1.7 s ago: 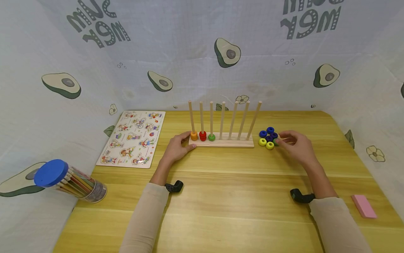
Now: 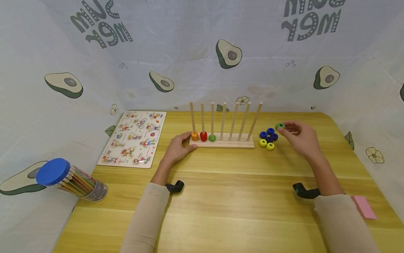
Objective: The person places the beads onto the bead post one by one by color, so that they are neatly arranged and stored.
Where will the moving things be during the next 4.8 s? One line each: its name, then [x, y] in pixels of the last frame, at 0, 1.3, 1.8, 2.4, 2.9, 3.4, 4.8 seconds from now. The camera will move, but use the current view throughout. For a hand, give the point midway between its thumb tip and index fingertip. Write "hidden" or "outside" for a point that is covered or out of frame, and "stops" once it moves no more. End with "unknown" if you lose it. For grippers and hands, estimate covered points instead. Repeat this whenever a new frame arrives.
green bead: [280, 126] [221, 100] [212, 101] [212, 134] stops
right hand: [290, 126] [229, 100] [218, 101] [224, 101] [255, 99] [283, 117] [280, 145]

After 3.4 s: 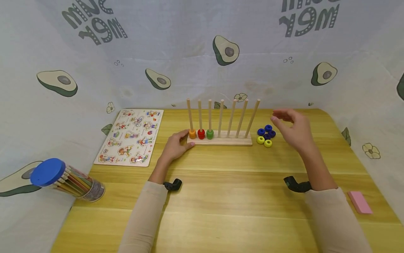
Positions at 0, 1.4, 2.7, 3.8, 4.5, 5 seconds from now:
yellow bead: [268, 143] [268, 143] [277, 125] [232, 96] [221, 102] [219, 137]
right hand: [281, 114] [277, 142] [286, 125] [241, 96] [230, 100] [240, 97]

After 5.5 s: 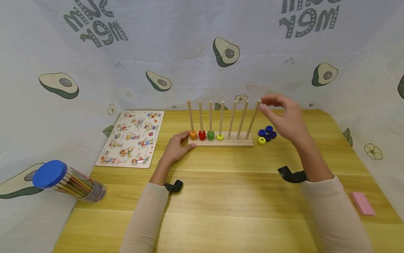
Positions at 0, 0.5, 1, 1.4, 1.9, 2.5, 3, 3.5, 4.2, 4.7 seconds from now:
yellow bead: [261, 141] [261, 141] [261, 141] [262, 141] [262, 142] [265, 137] [274, 118] [259, 101] [228, 99] [223, 102]
right hand: [268, 103] [277, 123] [274, 135] [271, 139] [270, 142] [275, 137] [282, 117] [268, 101] [236, 98] [231, 101]

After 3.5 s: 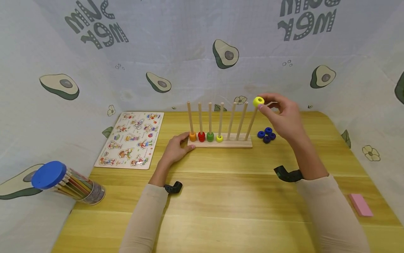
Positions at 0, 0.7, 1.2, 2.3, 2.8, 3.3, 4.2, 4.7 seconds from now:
yellow bead: [258, 102] [227, 100] [222, 103] [219, 135] stops
dark purple bead: [266, 140] [266, 140] [266, 140] [266, 140] [266, 140] [266, 140] [266, 140] [272, 133]
right hand: [267, 102] [236, 99] [230, 102] [269, 101] [279, 120] [278, 131] [275, 140] [280, 133]

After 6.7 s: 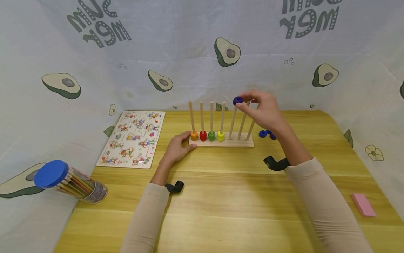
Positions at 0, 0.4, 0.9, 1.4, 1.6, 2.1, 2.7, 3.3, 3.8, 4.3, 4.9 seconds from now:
dark purple bead: [238, 101] [230, 138] stops
dark purple bead: [273, 136] [273, 136] [273, 136] [273, 136] [273, 136] [273, 136] [274, 135] [277, 132] [279, 113] [270, 99] [245, 98]
right hand: [246, 101] [248, 101] [268, 99] [286, 113] [286, 121] [284, 130] [282, 134] [285, 132] [287, 114] [278, 99] [254, 96]

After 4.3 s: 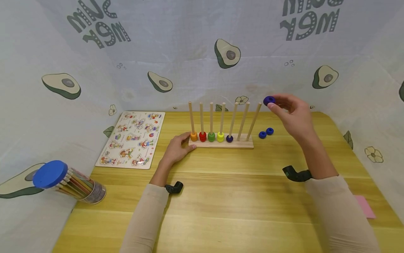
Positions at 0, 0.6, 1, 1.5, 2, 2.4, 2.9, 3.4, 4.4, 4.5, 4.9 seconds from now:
dark purple bead: [270, 101] [245, 99] [238, 101] [232, 122] [230, 135] stops
blue bead: [270, 131] [270, 131] [270, 131] [270, 131] [270, 131] [270, 131] [270, 131] [270, 131] [271, 130] [272, 130] [277, 121]
right hand: [278, 101] [254, 98] [246, 101] [245, 103] [266, 99] [281, 108] [281, 122] [280, 126] [279, 130] [279, 129] [284, 120]

